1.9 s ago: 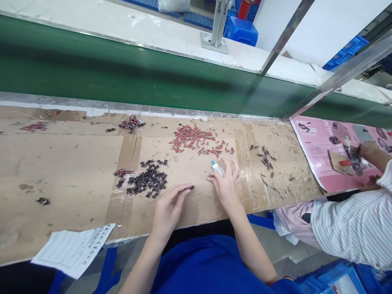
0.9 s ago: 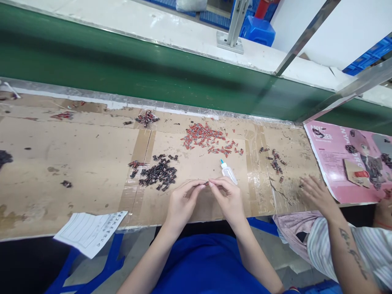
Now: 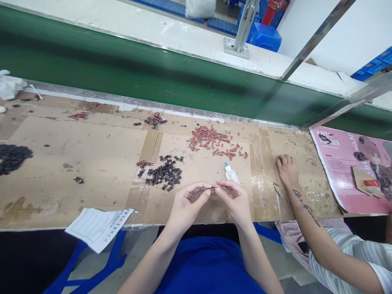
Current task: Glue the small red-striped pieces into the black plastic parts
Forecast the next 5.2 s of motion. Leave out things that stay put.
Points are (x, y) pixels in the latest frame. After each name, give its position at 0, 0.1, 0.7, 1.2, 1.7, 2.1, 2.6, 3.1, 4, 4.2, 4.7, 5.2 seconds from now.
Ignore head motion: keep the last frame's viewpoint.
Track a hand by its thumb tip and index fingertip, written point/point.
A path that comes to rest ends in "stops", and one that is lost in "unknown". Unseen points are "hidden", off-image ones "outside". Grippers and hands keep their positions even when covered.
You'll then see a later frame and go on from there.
small glue bottle with teal nozzle: (232, 174) (232, 174) (233, 177) (251, 183) (234, 184) (227, 186) (229, 185) (228, 185) (234, 188) stops
small black plastic part: (212, 189) (198, 179) hidden hidden hidden hidden hidden hidden hidden hidden hidden hidden
small red-striped piece: (213, 189) (199, 179) hidden hidden hidden hidden hidden hidden hidden hidden hidden hidden
small red-striped piece: hidden hidden hidden hidden hidden hidden hidden hidden (243, 154) (246, 156) (211, 187) (209, 188)
left hand: (212, 190)/(210, 189) (196, 182)/(194, 181) (149, 157)/(153, 156) (169, 159)/(175, 159) (203, 186)/(206, 185) (201, 187)/(204, 184) (201, 187)/(203, 185) (202, 187)/(204, 186) (201, 187)/(204, 188) (202, 188)/(203, 187) (203, 189)/(206, 187) (204, 190)/(207, 189)
right hand: (215, 189)/(213, 183) (222, 182)/(219, 177) (228, 181)/(233, 174) (252, 182)/(250, 182) (233, 180)/(232, 187) (225, 182)/(224, 186) (228, 181)/(226, 187) (227, 182)/(225, 187) (244, 155)/(244, 157) (244, 158)/(244, 160) (211, 189)/(215, 185) (209, 188)/(208, 186)

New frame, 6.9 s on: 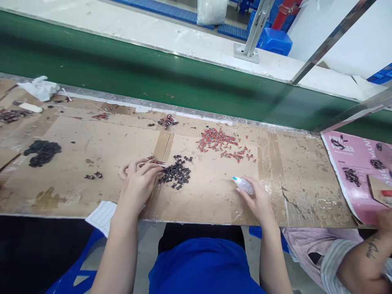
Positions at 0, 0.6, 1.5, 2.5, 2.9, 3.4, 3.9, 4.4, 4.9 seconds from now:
small glue bottle with teal nozzle: (244, 185) (250, 182) (237, 192) (240, 192) (249, 185) stops
small black plastic part: hidden (215, 189) (214, 191) (213, 191) (212, 192) (211, 190) (207, 182) (208, 188) (211, 190)
small red-striped piece: hidden hidden hidden hidden hidden hidden (212, 173) (209, 187) (212, 190)
left hand: (162, 169)/(163, 170) (209, 188)/(214, 190) (211, 192)/(211, 184) (210, 191)/(210, 190) (209, 192)/(211, 191) (208, 190)/(211, 191) (204, 185)/(208, 182) (207, 190)/(209, 188) (211, 190)/(213, 189)
right hand: (238, 189)/(239, 179) (249, 182)/(247, 181) (234, 188)/(234, 192) (236, 187)/(235, 191) (246, 175)/(258, 166) (223, 150)/(224, 154) (216, 172)/(211, 172) (215, 191)/(205, 191) (216, 193)/(209, 191)

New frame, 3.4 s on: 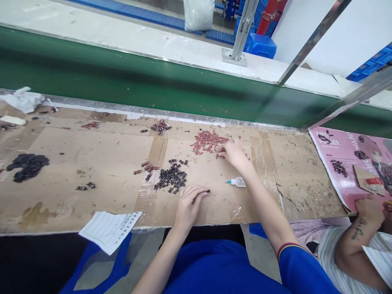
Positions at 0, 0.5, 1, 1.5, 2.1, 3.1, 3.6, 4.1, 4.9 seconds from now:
small glue bottle with teal nozzle: (238, 182) (238, 182) (238, 182) (238, 182) (238, 182) (250, 179) (261, 181) (232, 188) (227, 188)
small black plastic part: (208, 191) (203, 183) (204, 189) (208, 191) (208, 194) hidden hidden hidden hidden
small red-striped piece: hidden (208, 174) (206, 188) (209, 191) (209, 195) hidden hidden hidden hidden
small black plastic part: hidden hidden hidden hidden hidden hidden (202, 182) (206, 193) (206, 194)
left hand: (205, 192)/(208, 193) (201, 187)/(204, 184) (204, 191)/(205, 190) (208, 191)/(210, 190) (210, 195)/(210, 194) (168, 160)/(171, 161) (196, 181)/(200, 182) (203, 193)/(205, 189) (202, 191)/(205, 191)
right hand: (217, 151)/(219, 155) (211, 173)/(206, 173) (212, 192)/(201, 192) (213, 193)/(205, 192) (210, 196)/(209, 195) (244, 182)/(248, 175) (260, 179)/(256, 178) (228, 184)/(228, 190) (223, 186)/(224, 191)

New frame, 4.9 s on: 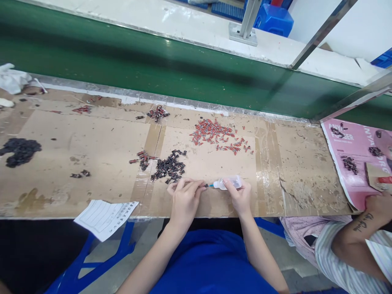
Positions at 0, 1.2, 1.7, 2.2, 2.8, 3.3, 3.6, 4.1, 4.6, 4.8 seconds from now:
small glue bottle with teal nozzle: (227, 183) (238, 174) stops
small black plastic part: (206, 186) (204, 186) (206, 188) (206, 191) (209, 193) (210, 193) (212, 194) (193, 201) (150, 157) hidden
small red-striped piece: hidden hidden (252, 151) (233, 171) (211, 192) (211, 192) (213, 193) (195, 200) (151, 157) hidden
left hand: (202, 183)/(205, 184) (200, 183)/(204, 186) (199, 190)/(207, 187) (197, 192)/(205, 189) (200, 195)/(208, 192) (205, 197)/(210, 193) (207, 196)/(212, 193) (191, 199)/(192, 198) (146, 160)/(149, 156) (156, 175)/(165, 166)
right hand: (224, 180)/(224, 185) (234, 174)/(237, 171) (250, 151)/(250, 154) (237, 169)/(233, 171) (213, 192)/(210, 194) (214, 195)/(209, 197) (216, 196)/(210, 198) (191, 198)/(191, 191) (171, 191)/(167, 165) (199, 178)/(195, 161)

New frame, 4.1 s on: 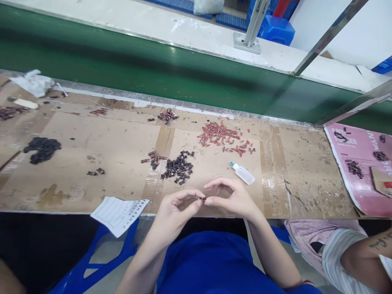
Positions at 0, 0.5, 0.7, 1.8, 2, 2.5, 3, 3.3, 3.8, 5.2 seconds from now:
small glue bottle with teal nozzle: (244, 174) (244, 174) (244, 174) (260, 179) (253, 181) (240, 181) (237, 180) (238, 180) (237, 180) (243, 180)
small black plastic part: (203, 199) (160, 157) hidden hidden hidden hidden hidden hidden hidden hidden
small red-striped piece: (204, 198) (161, 157) hidden hidden hidden hidden hidden hidden hidden hidden
small black plastic part: hidden hidden hidden (209, 175) (213, 180) (214, 180) (214, 181) (214, 180) (214, 181) (219, 178)
pile of black plastic parts: (178, 167) (177, 169) (187, 166) stops
left hand: (200, 197)/(201, 197) (156, 160)/(159, 156) (166, 175)/(173, 166) (204, 177)/(204, 179) (211, 182)/(213, 184) (210, 181)/(212, 182) (210, 181)/(213, 182) (210, 181)/(212, 182) (210, 181)/(212, 181) (215, 180)/(218, 179)
right hand: (201, 195)/(200, 190) (178, 190)/(175, 165) (206, 178)/(202, 162) (255, 178)/(253, 177) (250, 178)/(247, 178) (233, 177)/(233, 182) (231, 178)/(231, 181) (234, 177)/(232, 180) (232, 178)/(231, 181) (244, 163)/(238, 163)

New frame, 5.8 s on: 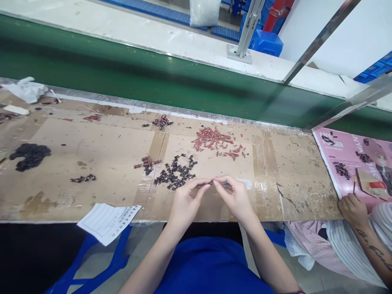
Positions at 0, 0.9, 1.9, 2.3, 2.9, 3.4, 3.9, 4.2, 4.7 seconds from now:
small glue bottle with teal nozzle: (246, 185) (246, 185) (253, 183) (246, 184) (234, 188) (233, 188) (233, 188) (234, 188) (227, 187)
small black plastic part: hidden hidden hidden (212, 190) (210, 189) (211, 190) (210, 189) (211, 190) (203, 189)
left hand: (209, 185)/(211, 184) (166, 175)/(168, 173) (183, 175)/(191, 174) (210, 191)/(213, 188) (207, 191)/(208, 188) (208, 190)/(208, 190) (208, 191)/(208, 190) (207, 191)/(208, 190) (198, 189)/(204, 190)
right hand: (214, 183)/(210, 184) (225, 183)/(224, 172) (246, 185)/(247, 179) (241, 185)/(240, 182) (230, 185)/(230, 190) (231, 184)/(230, 188) (229, 185)/(230, 192) (233, 184)/(232, 189) (231, 172)/(233, 166)

